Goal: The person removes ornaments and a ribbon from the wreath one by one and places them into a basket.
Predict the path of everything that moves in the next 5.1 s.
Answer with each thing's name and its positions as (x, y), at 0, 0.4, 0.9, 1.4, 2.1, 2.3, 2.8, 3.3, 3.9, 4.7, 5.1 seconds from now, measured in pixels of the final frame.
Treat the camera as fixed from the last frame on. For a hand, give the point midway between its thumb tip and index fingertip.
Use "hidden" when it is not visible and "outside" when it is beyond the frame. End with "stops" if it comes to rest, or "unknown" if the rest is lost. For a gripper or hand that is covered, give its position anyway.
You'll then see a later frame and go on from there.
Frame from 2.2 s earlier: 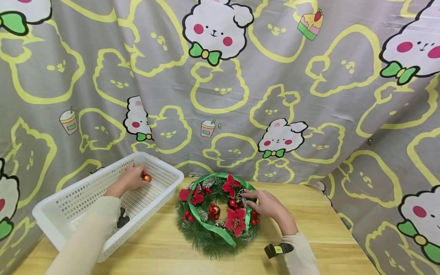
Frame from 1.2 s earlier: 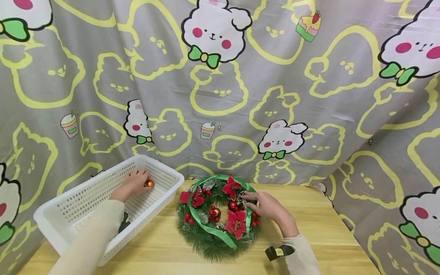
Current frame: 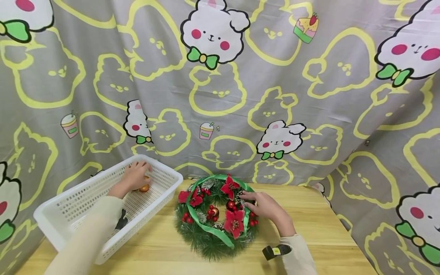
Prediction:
red ball ornament: (230, 205) (230, 205) (230, 205) (230, 205) (230, 205) (230, 205) (230, 205) (233, 204) (233, 202) (235, 196) (235, 191)
left hand: (149, 176) (158, 160) (196, 160) (229, 174) (241, 192) (241, 195) (236, 205) (234, 206) (235, 205) (236, 202) (236, 197)

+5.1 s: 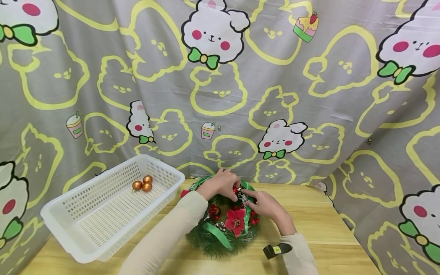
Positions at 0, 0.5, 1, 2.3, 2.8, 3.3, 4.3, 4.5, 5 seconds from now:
red ball ornament: (236, 190) (237, 183) (237, 178) (201, 149) (174, 152) (157, 162) (154, 179) (154, 180) (153, 183)
left hand: (237, 197) (240, 188) (240, 181) (204, 150) (175, 154) (159, 164) (155, 182) (155, 183) (154, 186)

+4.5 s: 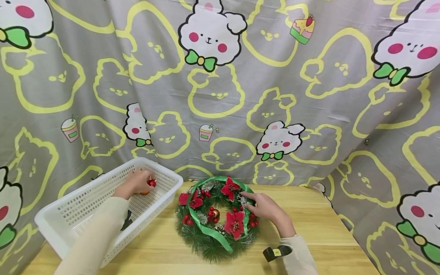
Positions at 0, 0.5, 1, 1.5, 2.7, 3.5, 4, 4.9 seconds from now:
left hand: (153, 186) (152, 189) (149, 189) (148, 190) (149, 189) (172, 164) (201, 167) (230, 198)

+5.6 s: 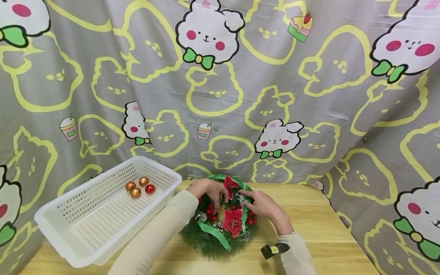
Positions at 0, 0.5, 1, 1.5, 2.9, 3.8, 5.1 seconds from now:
gold ball ornament: (214, 211) (214, 211) (214, 211) (214, 211) hidden hidden (224, 201)
left hand: (223, 208) (225, 204) (225, 206) (219, 210) (219, 219) (221, 218) (224, 204)

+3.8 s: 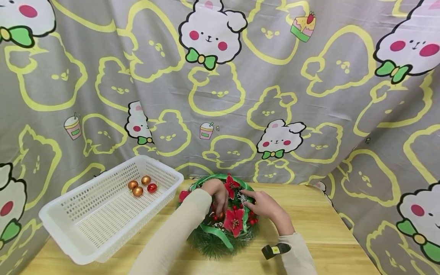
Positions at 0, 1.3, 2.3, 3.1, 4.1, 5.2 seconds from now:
left hand: (222, 218) (226, 204) (222, 198) (225, 205) stops

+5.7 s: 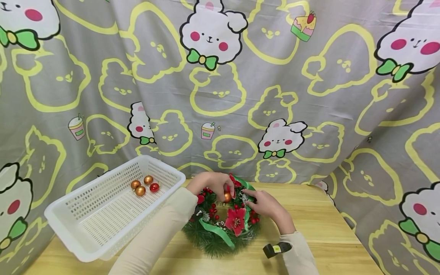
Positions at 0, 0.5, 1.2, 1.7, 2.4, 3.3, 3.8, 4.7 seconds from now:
gold ball ornament: (227, 197) (225, 196) (227, 200) (227, 203) (224, 205) (222, 195) (216, 188) (213, 168)
left hand: (227, 201) (227, 201) (229, 206) (229, 209) (223, 212) (225, 202) (218, 193) (218, 171)

